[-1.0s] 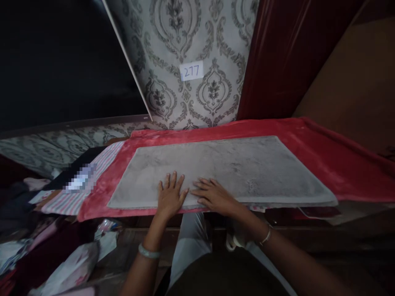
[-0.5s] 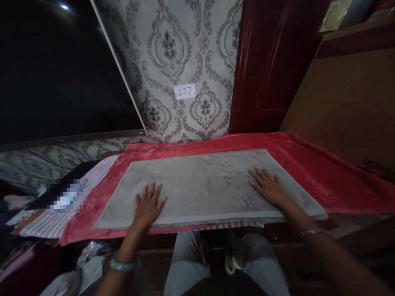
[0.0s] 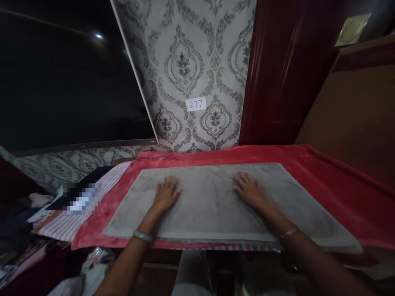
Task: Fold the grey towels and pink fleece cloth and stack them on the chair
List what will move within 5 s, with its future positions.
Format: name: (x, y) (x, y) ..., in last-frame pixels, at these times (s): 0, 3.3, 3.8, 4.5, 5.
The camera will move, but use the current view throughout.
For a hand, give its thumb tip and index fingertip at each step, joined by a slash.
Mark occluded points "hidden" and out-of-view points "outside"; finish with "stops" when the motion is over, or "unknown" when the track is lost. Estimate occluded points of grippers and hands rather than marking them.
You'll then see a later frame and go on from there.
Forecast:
left hand: (179, 190)/(177, 181) (152, 180)/(147, 177) (136, 193)/(133, 189) (129, 195)/(123, 200) (129, 195)/(124, 200)

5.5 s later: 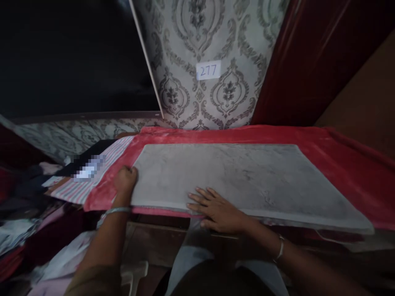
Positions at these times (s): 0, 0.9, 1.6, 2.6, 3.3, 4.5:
grey towel: (228, 179) (224, 181) (224, 178) (225, 180) (251, 176) (246, 180)
left hand: (134, 168)/(130, 172) (134, 171)/(131, 172) (134, 169)/(130, 172) (137, 163)/(135, 161) (245, 174)/(238, 168) (190, 162)/(188, 158)
right hand: (198, 227)/(187, 208) (176, 211)/(167, 194) (181, 228)/(171, 201) (252, 210)/(245, 193) (258, 176)/(247, 168) (248, 173)/(245, 175)

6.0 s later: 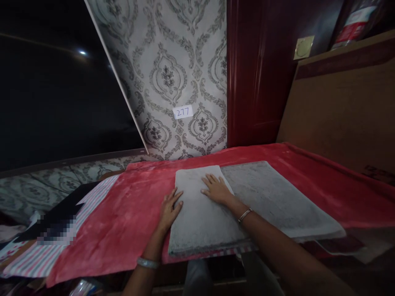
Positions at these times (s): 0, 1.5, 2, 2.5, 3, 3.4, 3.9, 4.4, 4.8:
left hand: (181, 203)/(182, 193) (208, 218)/(207, 201) (199, 214)/(197, 209) (199, 221)/(197, 209) (198, 231)/(191, 214) (203, 233)/(192, 215) (202, 234)/(191, 216) (197, 229)/(191, 213) (198, 228)/(192, 213)
right hand: (200, 191)/(201, 178) (209, 174)/(212, 166) (188, 187)/(186, 179) (194, 179)/(196, 171) (179, 190)/(176, 183) (183, 184)/(183, 177) unknown

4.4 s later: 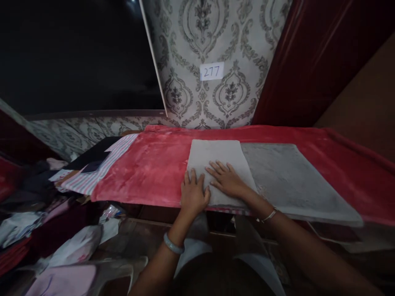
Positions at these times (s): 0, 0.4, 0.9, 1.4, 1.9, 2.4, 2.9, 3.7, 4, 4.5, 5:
left hand: (207, 187)/(203, 174) (207, 187)/(203, 174) (211, 185)/(211, 172) (225, 202)/(229, 185) (214, 194)/(222, 184) (209, 184)/(207, 167) (222, 184)/(226, 169) (255, 224)/(269, 203) (240, 166)/(243, 154) (239, 166)/(239, 155) (239, 167)/(243, 158)
right hand: (211, 180)/(205, 168) (224, 202)/(219, 188) (229, 181)/(224, 169) (233, 181)/(225, 170) (233, 181)/(225, 172) (233, 181)/(225, 171) (249, 165)/(240, 155) (251, 166)/(239, 157) (250, 165)/(241, 157) (254, 182)/(244, 178) (257, 196)/(246, 187)

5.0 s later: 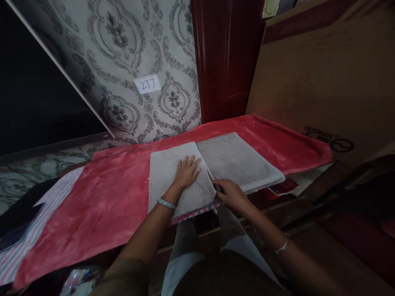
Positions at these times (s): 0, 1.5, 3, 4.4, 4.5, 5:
left hand: (198, 169)/(200, 159) (192, 144)/(192, 145) (165, 167)/(161, 161) (174, 199)/(167, 186) (174, 199)/(167, 186) (174, 196)/(167, 184)
right hand: (217, 191)/(208, 186) (220, 196)/(219, 200) (185, 183)/(185, 169) (156, 172)/(151, 167) (158, 168)/(156, 161) (191, 150)/(192, 144)

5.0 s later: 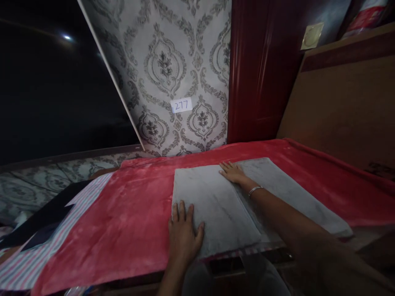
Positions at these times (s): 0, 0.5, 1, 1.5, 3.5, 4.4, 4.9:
grey towel: (244, 206) (244, 206) (244, 206) (244, 206) (217, 205) (215, 206) (214, 202)
left hand: (199, 223)/(191, 207) (200, 222)/(192, 206) (206, 224)/(198, 205) (203, 221)/(197, 203) (180, 171)/(193, 174) unknown
right hand: (218, 171)/(218, 164) (214, 192)/(211, 180) (222, 225)/(217, 206) (259, 239)/(249, 220) (196, 238)/(189, 231) (191, 246)/(179, 238) (199, 220)/(191, 215)

